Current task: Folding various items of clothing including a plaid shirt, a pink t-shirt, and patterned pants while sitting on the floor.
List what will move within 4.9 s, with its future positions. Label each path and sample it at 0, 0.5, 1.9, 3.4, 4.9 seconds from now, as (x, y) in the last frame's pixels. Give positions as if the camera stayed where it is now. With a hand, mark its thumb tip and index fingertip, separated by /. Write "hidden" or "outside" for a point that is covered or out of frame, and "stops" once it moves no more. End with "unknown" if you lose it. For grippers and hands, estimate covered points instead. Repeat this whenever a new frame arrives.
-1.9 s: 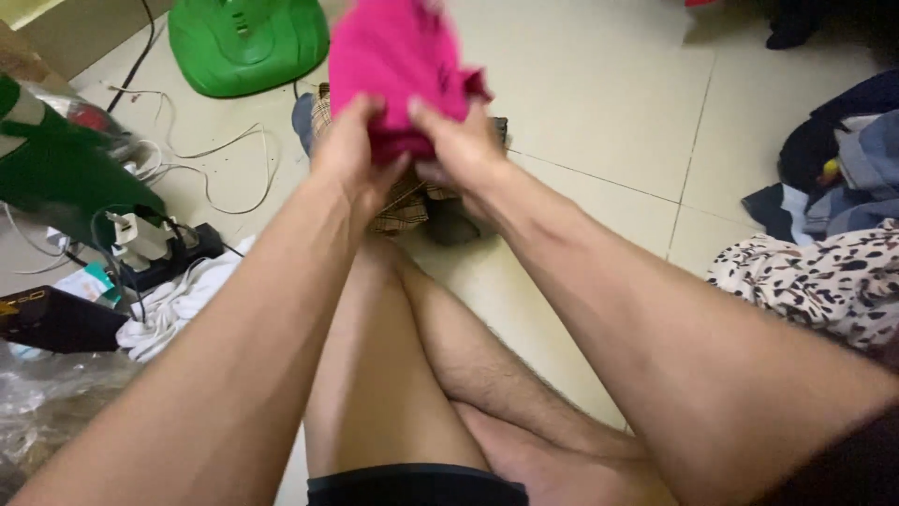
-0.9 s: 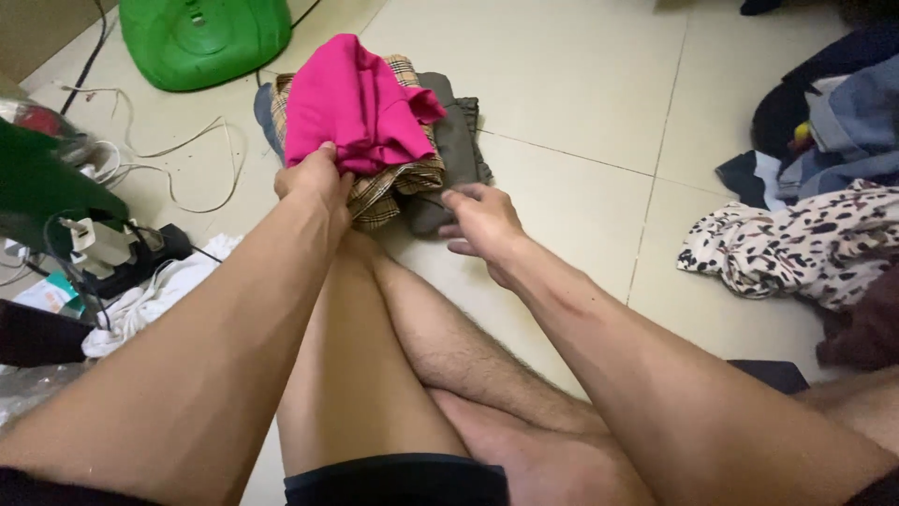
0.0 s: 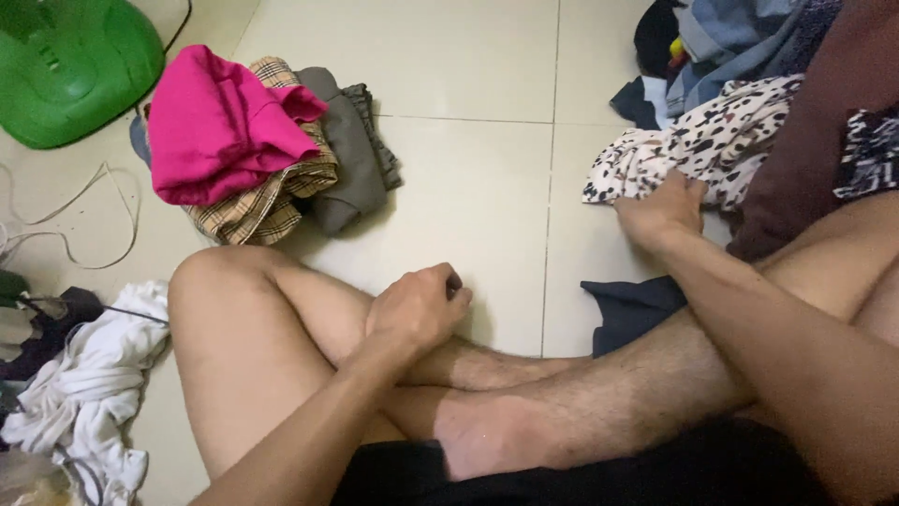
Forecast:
black garment with white letter print: (871, 152) (871, 152) (515, 217) (544, 262) (537, 267)
left hand: (463, 293)/(456, 289) (462, 303)/(451, 309) (349, 264)/(327, 304) (389, 215)/(417, 233) (399, 215)/(409, 230)
right hand: (630, 201)/(675, 176) (820, 133)/(784, 121) (676, 154)/(652, 172) (669, 186)/(624, 176) (675, 152)/(622, 186)

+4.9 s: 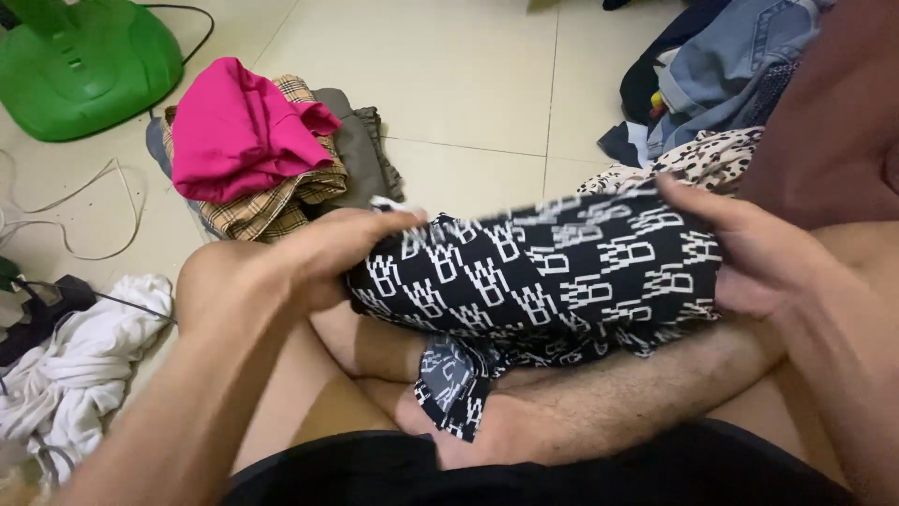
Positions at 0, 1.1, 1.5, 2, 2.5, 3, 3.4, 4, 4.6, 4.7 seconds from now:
black garment with white letter print: (534, 281) (513, 233) (486, 273) (522, 297) (517, 300) (471, 177) stops
left hand: (423, 214)/(427, 231) (372, 254)/(381, 274) (406, 289)/(377, 286) (401, 314)/(388, 331) (501, 290)/(478, 288) (444, 110)/(437, 113) (430, 258)/(415, 247) (435, 239)/(406, 237) (491, 271)/(497, 233) (475, 280)/(475, 250)
right hand: (664, 178)/(617, 206) (726, 202)/(711, 208) (619, 225)/(650, 243) (646, 192)/(647, 215) (597, 212)/(586, 226) (609, 89)/(603, 103) (514, 224)/(532, 236) (508, 259)/(516, 266) (543, 247)/(552, 250) (552, 217)/(549, 237)

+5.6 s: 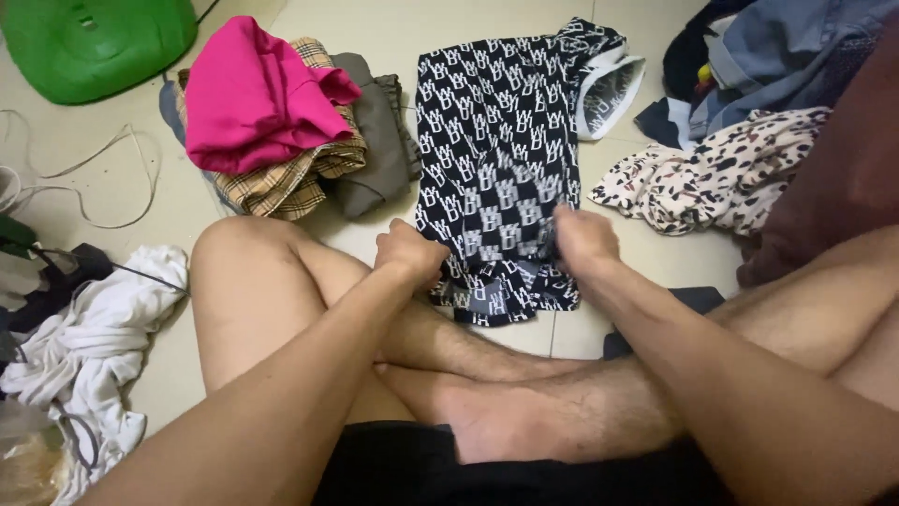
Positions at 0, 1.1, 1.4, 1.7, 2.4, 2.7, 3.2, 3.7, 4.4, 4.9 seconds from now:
black garment with white letter print: (499, 162) (499, 163) (500, 157) (501, 160) (505, 157) (506, 156) (507, 162) (508, 166) (503, 164) (555, 62)
left hand: (443, 259)/(415, 243) (452, 258)/(458, 248) (458, 251)/(476, 246) (453, 258)/(476, 252) (449, 249)/(464, 246) (440, 227)/(457, 243) (452, 243)/(452, 249) (459, 266)/(461, 254) (453, 254)/(457, 250) (467, 57)/(471, 53)
right hand: (558, 216)/(560, 227) (536, 255)/(536, 266) (546, 214)/(521, 252) (548, 216)/(538, 260) (608, 228)/(584, 246) (600, 255)/(575, 264) (613, 265)/(583, 265) (596, 254)/(570, 270) (550, 256)/(539, 276) (642, 67)/(628, 50)

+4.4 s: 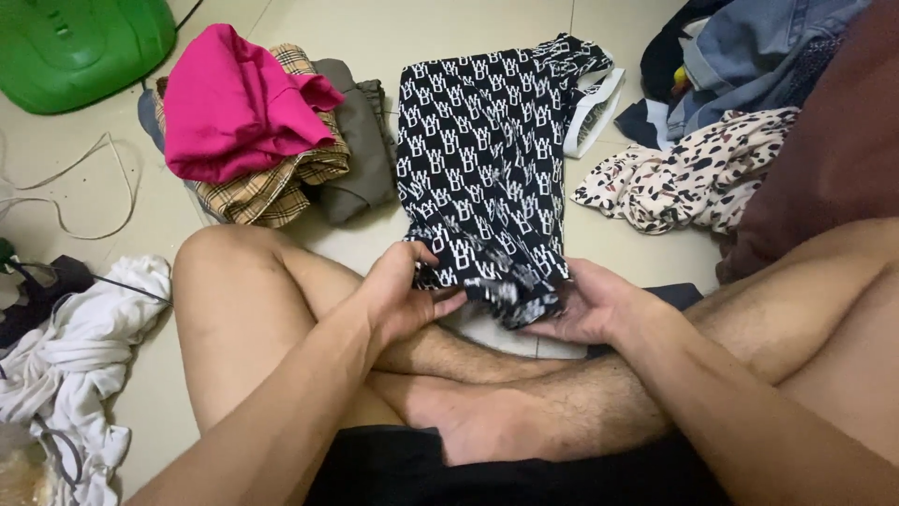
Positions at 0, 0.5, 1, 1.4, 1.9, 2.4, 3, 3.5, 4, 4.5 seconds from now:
black garment with white letter print: (485, 169) (532, 67) (500, 165) (507, 167) (497, 179) (506, 189) (505, 166) (505, 169) (510, 204) (505, 205)
left hand: (436, 259)/(441, 254) (445, 64)/(450, 60) (441, 260)/(424, 225) (446, 262)/(419, 243) (452, 289)/(457, 289) (437, 292)/(446, 275) (435, 250)/(419, 225) (411, 270)/(422, 265) (412, 215)/(403, 220) (393, 200)/(394, 218)
right hand: (533, 258)/(523, 277) (616, 71)/(603, 54) (551, 245)/(562, 209) (550, 247)/(587, 235) (545, 267)/(568, 250) (590, 261)/(599, 246) (588, 222)/(603, 209) (589, 263)/(576, 253) (582, 228)/(580, 223) (572, 252)/(589, 255)

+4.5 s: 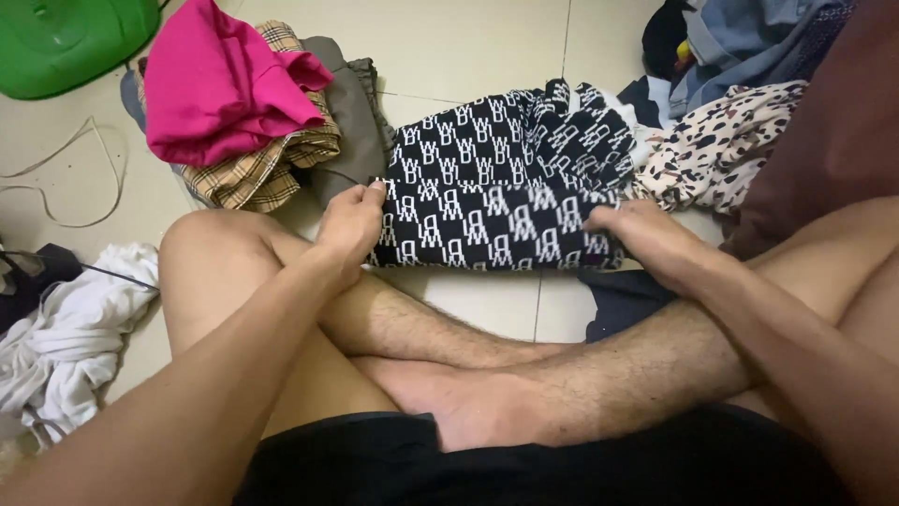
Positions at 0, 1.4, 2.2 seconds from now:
black garment with white letter print: (503, 186) (500, 208) (478, 210)
left hand: (386, 181)/(389, 200) (418, 286)/(424, 273) (426, 295)/(435, 288)
right hand: (573, 233)/(590, 237) (557, 291)/(572, 265) (495, 233)/(501, 190)

